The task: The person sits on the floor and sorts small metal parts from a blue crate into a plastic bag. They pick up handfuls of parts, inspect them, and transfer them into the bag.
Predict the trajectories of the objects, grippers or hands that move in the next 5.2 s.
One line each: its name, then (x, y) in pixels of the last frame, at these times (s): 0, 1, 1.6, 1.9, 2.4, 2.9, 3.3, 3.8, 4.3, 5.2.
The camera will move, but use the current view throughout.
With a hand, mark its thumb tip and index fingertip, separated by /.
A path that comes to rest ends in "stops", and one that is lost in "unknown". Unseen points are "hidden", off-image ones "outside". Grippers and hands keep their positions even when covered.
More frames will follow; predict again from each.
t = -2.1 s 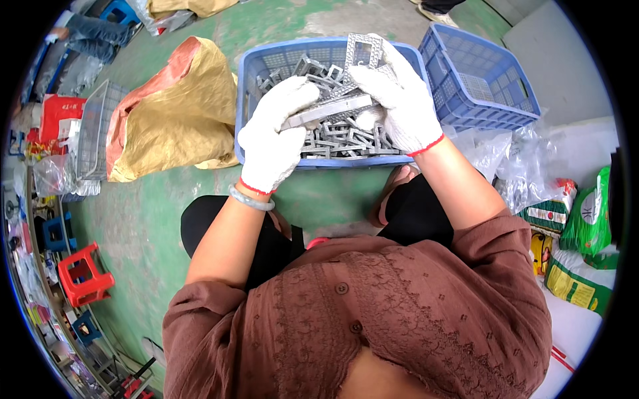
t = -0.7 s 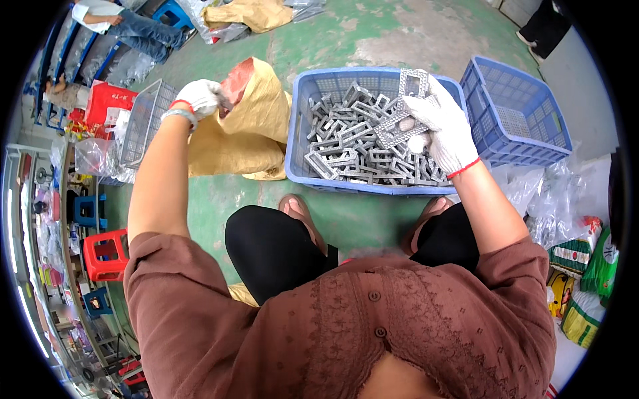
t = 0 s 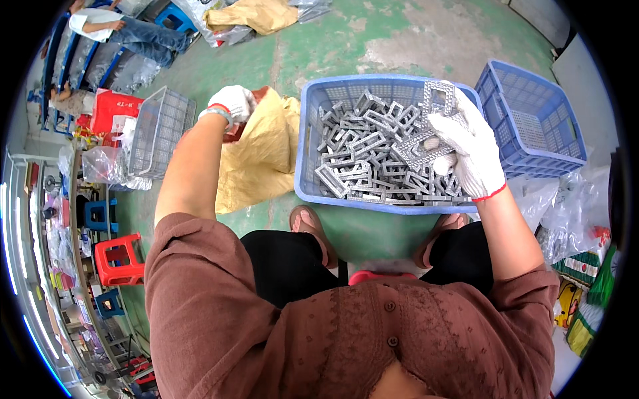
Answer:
yellow woven sack with orange lining: (258, 148) (228, 146) (233, 140) stops
rectangular silver metal frame: (421, 149) (421, 149) (431, 155) (418, 164) (400, 172) (404, 173) (402, 181) (373, 218) (362, 224) (355, 212)
rectangular silver metal frame: (437, 104) (432, 102) (447, 114) (431, 124) (419, 134) (418, 137) (423, 133) (426, 135) (402, 146) (370, 157)
left hand: (246, 108)/(250, 106) (220, 183)/(216, 174) (275, 88)/(260, 41) (404, 191)/(400, 167) (367, 175)/(371, 147) (371, 177)/(374, 149) (376, 176)/(379, 135) (370, 145)/(386, 154) (365, 147)/(386, 154) (336, 126)/(365, 150)
right hand: (437, 117)/(437, 89) (429, 118)/(426, 89) (452, 121)/(440, 100) (447, 132)/(427, 106) (456, 120)/(412, 122) (445, 125)/(418, 127) (432, 134)/(423, 134) (450, 117)/(426, 118) (432, 124)/(407, 129) (413, 151)/(400, 146)

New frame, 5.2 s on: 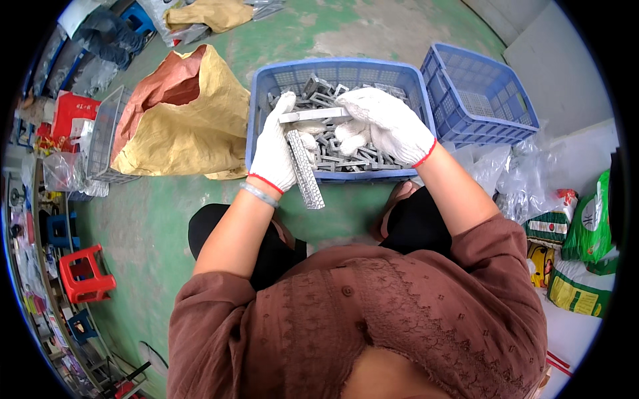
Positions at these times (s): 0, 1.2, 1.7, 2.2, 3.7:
yellow woven sack with orange lining: (185, 118) (156, 137) (174, 124) (189, 104) (189, 104)
rectangular silver metal frame: (305, 170) (163, 74) hidden hidden hidden
rectangular silver metal frame: (315, 115) (161, 55) hidden hidden hidden
left hand: (282, 91)/(310, 110) (165, 104)/(145, 97) (184, 104)/(185, 96) (189, 105)/(179, 86) (290, 113)/(298, 97)
right hand: (353, 102)/(342, 103) (163, 60)/(175, 60) (169, 75)/(176, 59) (344, 111)/(350, 82) (336, 167)/(325, 139)

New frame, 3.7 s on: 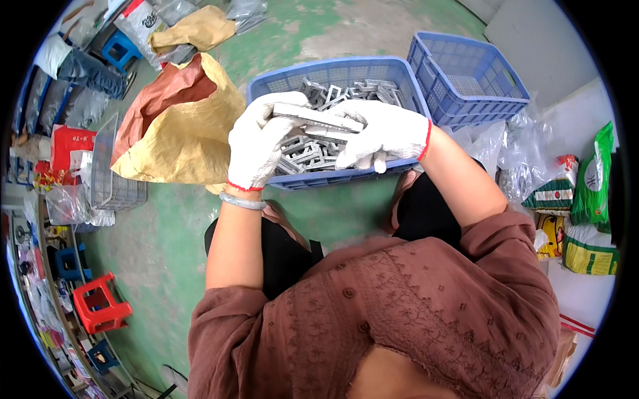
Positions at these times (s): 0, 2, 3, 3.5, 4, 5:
rectangular silver metal frame: (318, 117) (301, 158) (309, 154) (314, 159) (258, 135) hidden
rectangular silver metal frame: (332, 133) (369, 92) (334, 108) (339, 108) (256, 79) hidden
rectangular silver metal frame: hidden (355, 99) (373, 87) (381, 82) (366, 58) (362, 72)
left hand: (291, 116)/(296, 100) (291, 129)/(301, 95) (304, 118)/(302, 91) (326, 117)/(303, 82) (223, 81)/(215, 55) (232, 49)/(233, 47)
right hand: (343, 161)/(327, 137) (363, 130)/(348, 82) (380, 78)/(354, 72) (366, 109)/(367, 56) (372, 91)/(361, 79) (398, 77)/(369, 56)

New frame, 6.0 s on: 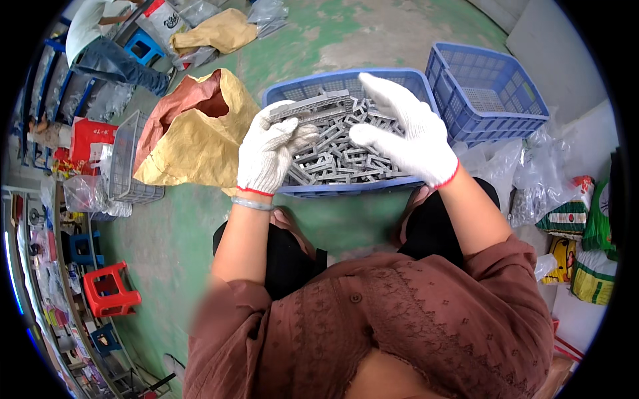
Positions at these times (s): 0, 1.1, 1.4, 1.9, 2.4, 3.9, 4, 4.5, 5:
rectangular silver metal frame: (312, 108) (321, 121) (317, 121) (165, 88) hidden hidden hidden hidden hidden
rectangular silver metal frame: hidden hidden hidden hidden hidden (353, 85) (347, 88) (327, 127) (326, 125)
rectangular silver metal frame: hidden hidden hidden hidden hidden (384, 90) (386, 96) (375, 135) (377, 127)
left hand: (289, 124)/(292, 106) (295, 133)/(296, 116) (289, 132)/(289, 115) (158, 91)/(156, 83) (219, 117)/(208, 103) (316, 145)/(307, 133) (320, 134)/(311, 121) (304, 146)/(305, 118) (301, 142)/(303, 117)
right hand: (359, 137)/(359, 93) (355, 127)/(341, 110) (344, 130)/(338, 112) (346, 130)/(349, 114) (377, 153)/(380, 137) (378, 105)/(356, 88) (382, 113)/(351, 93) (377, 141)/(340, 101) (376, 135)/(340, 97)

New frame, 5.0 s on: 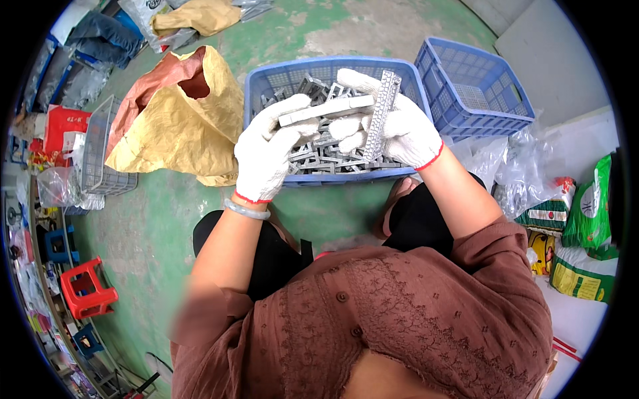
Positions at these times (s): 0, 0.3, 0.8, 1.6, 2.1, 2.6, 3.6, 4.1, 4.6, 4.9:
rectangular silver metal frame: (326, 110) (323, 110) (336, 110) (328, 114) (303, 185) (306, 183) (300, 173) (300, 176) hidden hidden
rectangular silver metal frame: (381, 117) (375, 117) (380, 119) (374, 120) (358, 155) (340, 144) (334, 127) (334, 128) (332, 131) (318, 131)
left hand: (296, 127)/(299, 100) (303, 123)/(301, 104) (303, 118)/(310, 103) (290, 116)/(299, 104) (329, 132)/(325, 115) (321, 146)/(324, 130) (304, 136)/(307, 113) (307, 135)/(308, 116) (297, 132)/(301, 107) (293, 131)/(262, 92)
right hand: (382, 125)/(342, 82) (378, 129)/(338, 93) (380, 129)/(344, 92) (376, 127)/(337, 91) (353, 152)/(329, 120) (353, 163)/(334, 95) (369, 144)/(345, 95) (371, 137)/(345, 96) (364, 149)/(341, 79) (362, 141)/(339, 68)

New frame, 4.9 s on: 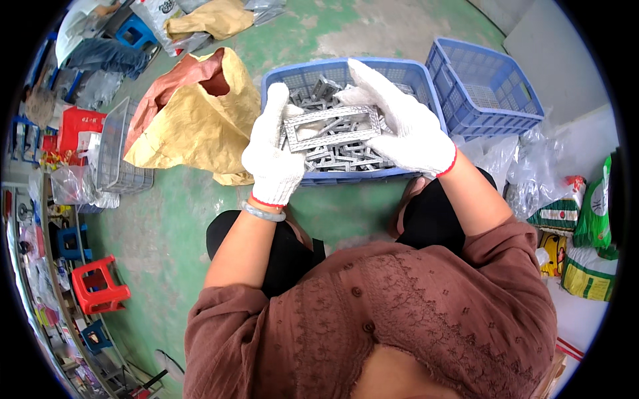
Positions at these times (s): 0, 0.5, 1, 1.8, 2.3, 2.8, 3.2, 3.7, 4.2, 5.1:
rectangular silver metal frame: hidden hidden hidden (395, 137) (447, 114) (498, 146) (492, 131) hidden hidden hidden
rectangular silver metal frame: (332, 128) (209, 61) hidden hidden hidden hidden hidden hidden hidden hidden
blue plastic crate of metal parts: (353, 121) (353, 121) (353, 121) (353, 121) (353, 121) (353, 121) (353, 121) (353, 121) (353, 121) (338, 119)
left hand: (308, 129)/(278, 92) (285, 107)/(268, 98) (267, 103)/(274, 103) (361, 82)/(375, 91) (424, 74)/(432, 88) (388, 111)/(390, 117) (382, 125)/(382, 126) (400, 139)/(392, 137) (427, 141)/(425, 128) (438, 144)/(429, 135)
right hand: (374, 137)/(350, 67) (241, 36)/(194, 26) (211, 64)/(192, 47) (413, 141)/(392, 117) (467, 139)/(446, 114) (502, 159)/(494, 151) (492, 145)/(488, 137) (467, 160)/(466, 159) (446, 165)/(440, 157) (446, 162)/(441, 151)

